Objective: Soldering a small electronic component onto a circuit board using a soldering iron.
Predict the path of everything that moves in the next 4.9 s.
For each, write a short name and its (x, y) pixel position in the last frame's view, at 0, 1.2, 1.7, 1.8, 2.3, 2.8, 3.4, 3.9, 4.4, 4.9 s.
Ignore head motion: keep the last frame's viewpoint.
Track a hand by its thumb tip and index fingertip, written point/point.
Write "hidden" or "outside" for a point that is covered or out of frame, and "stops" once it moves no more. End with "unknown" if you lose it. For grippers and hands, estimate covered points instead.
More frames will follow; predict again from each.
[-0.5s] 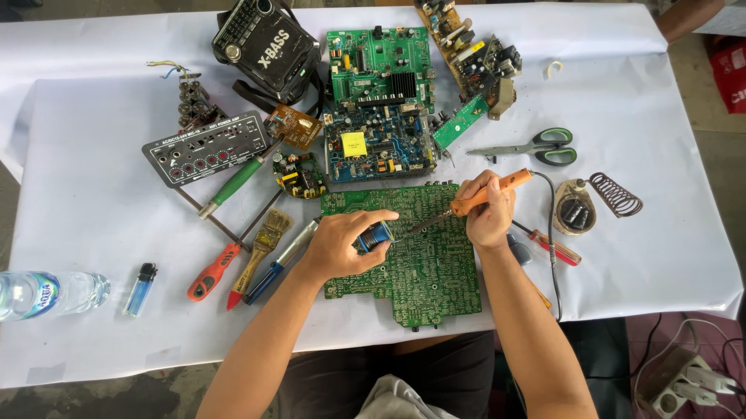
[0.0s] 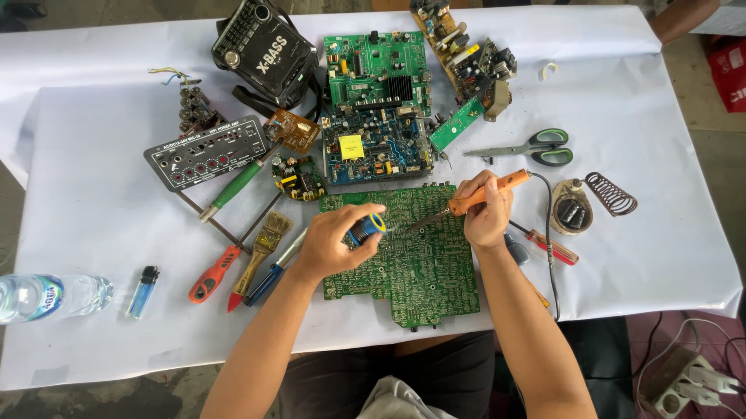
orange soldering iron: (473, 198) (475, 196) (476, 197) (476, 197) (476, 196) (456, 201) (430, 212) (424, 216) stops
blue and yellow solder spool: (366, 229) (295, 209) (296, 209) (298, 211) (294, 209) (329, 245) stops
left hand: (377, 239)/(383, 211) (312, 215)/(311, 192) (314, 218)/(303, 200) (317, 221)/(304, 203) (310, 210)/(299, 200) (342, 252)/(347, 236) (339, 255)/(341, 245) stops
right hand: (492, 180)/(465, 198) (498, 178)/(470, 195) (500, 178)/(471, 195) (500, 179)/(471, 194) (501, 179)/(472, 194) (475, 183)/(446, 200) (445, 198)/(422, 209) (436, 205)/(416, 213) stops

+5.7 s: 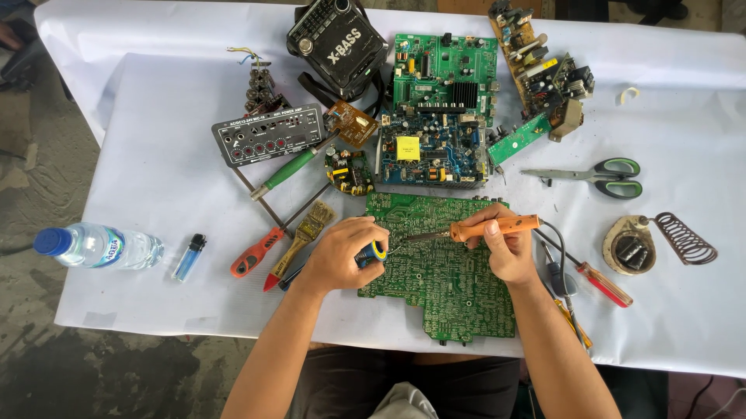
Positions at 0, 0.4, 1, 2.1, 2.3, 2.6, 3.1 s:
orange soldering iron: (476, 229) (472, 233) (471, 233) (462, 238) stops
right hand: (491, 221)/(466, 225) (487, 225)/(461, 228) (485, 225)/(462, 228) (475, 236)/(454, 235) stops

